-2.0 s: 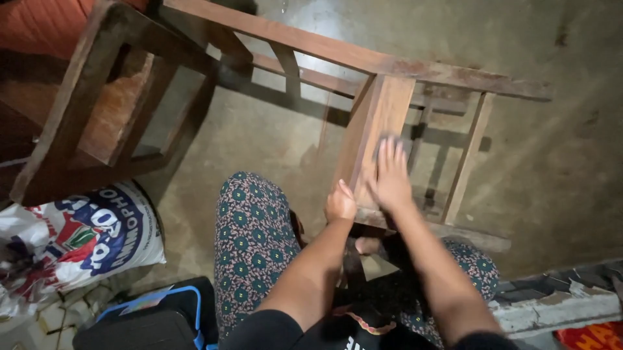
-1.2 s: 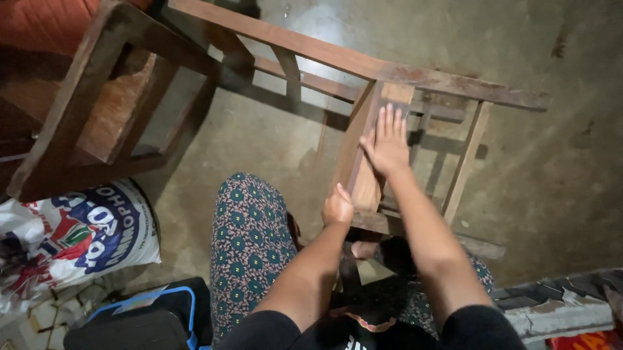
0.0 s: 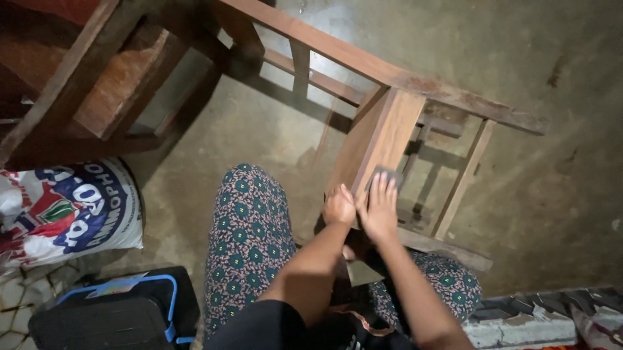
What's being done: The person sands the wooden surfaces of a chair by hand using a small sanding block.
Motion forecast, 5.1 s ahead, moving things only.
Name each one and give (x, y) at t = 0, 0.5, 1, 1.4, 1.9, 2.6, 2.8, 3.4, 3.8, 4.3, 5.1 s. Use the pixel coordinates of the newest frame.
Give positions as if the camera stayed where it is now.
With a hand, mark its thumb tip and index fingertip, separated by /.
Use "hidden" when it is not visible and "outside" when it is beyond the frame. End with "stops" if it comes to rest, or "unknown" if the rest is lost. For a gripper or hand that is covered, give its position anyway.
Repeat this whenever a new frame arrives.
small dark sanding block: (386, 180) (391, 154) (410, 103) (384, 176) (384, 172) (391, 164) (393, 157) (401, 136) (433, 114) (406, 138) (407, 109)
right hand: (358, 200)/(376, 175) (362, 176)/(378, 149) (377, 124)/(398, 101) (356, 195)/(375, 171) (358, 191)/(371, 167) (360, 188)/(379, 159) (366, 177)/(383, 150) (393, 135)/(424, 116) (423, 115)/(451, 97) (388, 146)/(400, 127) (399, 116)/(410, 98)

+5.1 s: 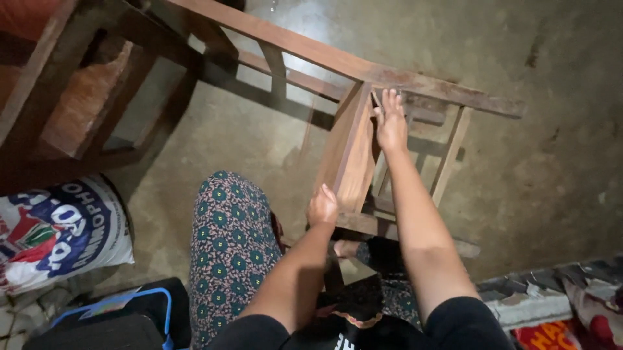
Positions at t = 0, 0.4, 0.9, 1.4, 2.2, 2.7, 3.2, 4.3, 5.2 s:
small dark sanding block: (384, 101) (378, 99) (369, 95) (362, 93) (370, 96) (382, 102) (394, 124) (367, 122) (364, 106)
left hand: (324, 185)/(327, 195) (324, 185)/(327, 196) (324, 183)/(328, 195) (325, 182)/(327, 194) (325, 184)/(329, 196) (325, 184)/(329, 195) (324, 183)/(328, 196) (332, 178)/(325, 182) (350, 167)/(335, 167)
right hand: (376, 108)/(385, 89) (368, 113)/(375, 90) (364, 104)/(367, 87) (359, 101)/(364, 85) (378, 108)/(374, 92) (394, 113)/(384, 97) (399, 121)/(405, 130) (374, 132)/(373, 114) (370, 115)/(371, 94)

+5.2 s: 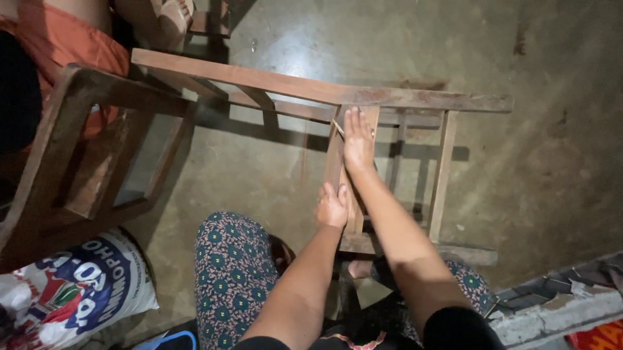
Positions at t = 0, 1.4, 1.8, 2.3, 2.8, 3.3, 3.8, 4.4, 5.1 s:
small dark sanding block: (346, 124) (362, 117) (364, 115) (357, 117) (357, 127) (364, 112) (360, 114) (364, 121) (346, 121)
right hand: (353, 131)/(350, 111) (366, 125)/(369, 106) (367, 125)/(371, 105) (361, 126)/(366, 106) (360, 130)/(366, 113) (369, 125)/(372, 104) (368, 123)/(367, 102) (361, 124)/(355, 108) (356, 125)/(345, 110)

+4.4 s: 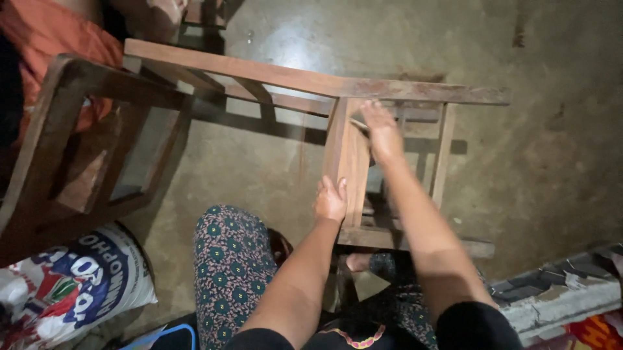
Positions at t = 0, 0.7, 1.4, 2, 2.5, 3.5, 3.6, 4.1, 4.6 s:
small dark sanding block: (364, 119) (346, 118) (369, 120) (376, 120) (355, 140) (366, 139) (365, 138) (366, 116) (361, 131)
right hand: (361, 122)/(356, 106) (356, 122)/(345, 107) (378, 123)/(366, 107) (386, 140)/(374, 111) (356, 143)/(347, 131) (351, 157)/(362, 128) (348, 159)/(357, 133) (349, 139)/(360, 110) (335, 149)/(350, 119)

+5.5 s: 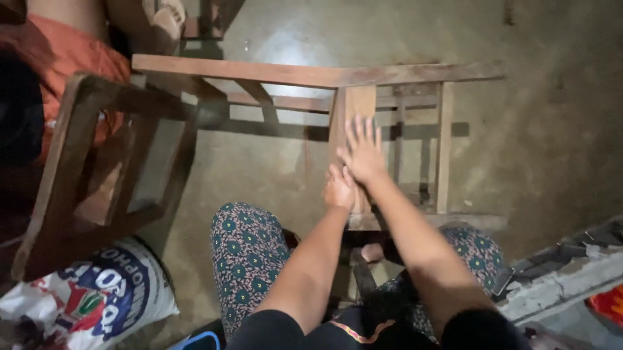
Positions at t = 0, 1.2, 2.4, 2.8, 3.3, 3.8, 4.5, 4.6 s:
small dark sanding block: (361, 131) (366, 181) (370, 141) (367, 180) (366, 199) (368, 179) stops
left hand: (347, 167)/(337, 170) (359, 202)/(365, 182) (378, 159)/(378, 138) (378, 194)/(376, 170) (390, 223)/(373, 192) (391, 209)/(375, 174) (387, 218)/(375, 178) (387, 212)/(375, 175)
right hand: (338, 150)/(348, 122) (377, 176)/(381, 161) (399, 195)/(398, 188) (395, 195)/(397, 189) stops

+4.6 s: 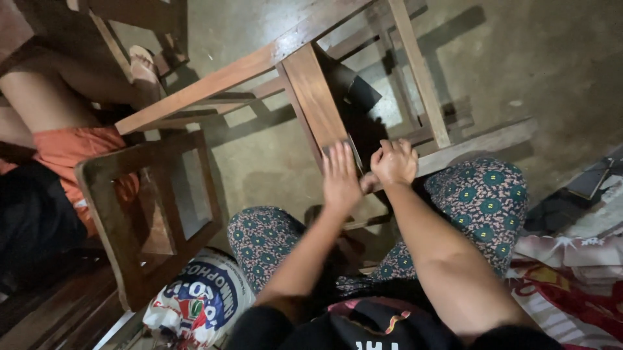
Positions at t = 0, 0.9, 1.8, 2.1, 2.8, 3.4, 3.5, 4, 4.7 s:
small dark sanding block: (340, 154) (308, 75) (328, 124) (324, 114) (325, 118) (327, 121) (313, 80) (345, 149) (346, 148)
left hand: (374, 173)/(346, 140) (345, 93)/(315, 66) (364, 145)/(333, 113) (355, 133)/(330, 105) (359, 139)/(332, 109) (360, 142)/(335, 113) (346, 101)/(319, 76) (374, 185)/(353, 151) (341, 146)/(342, 137)

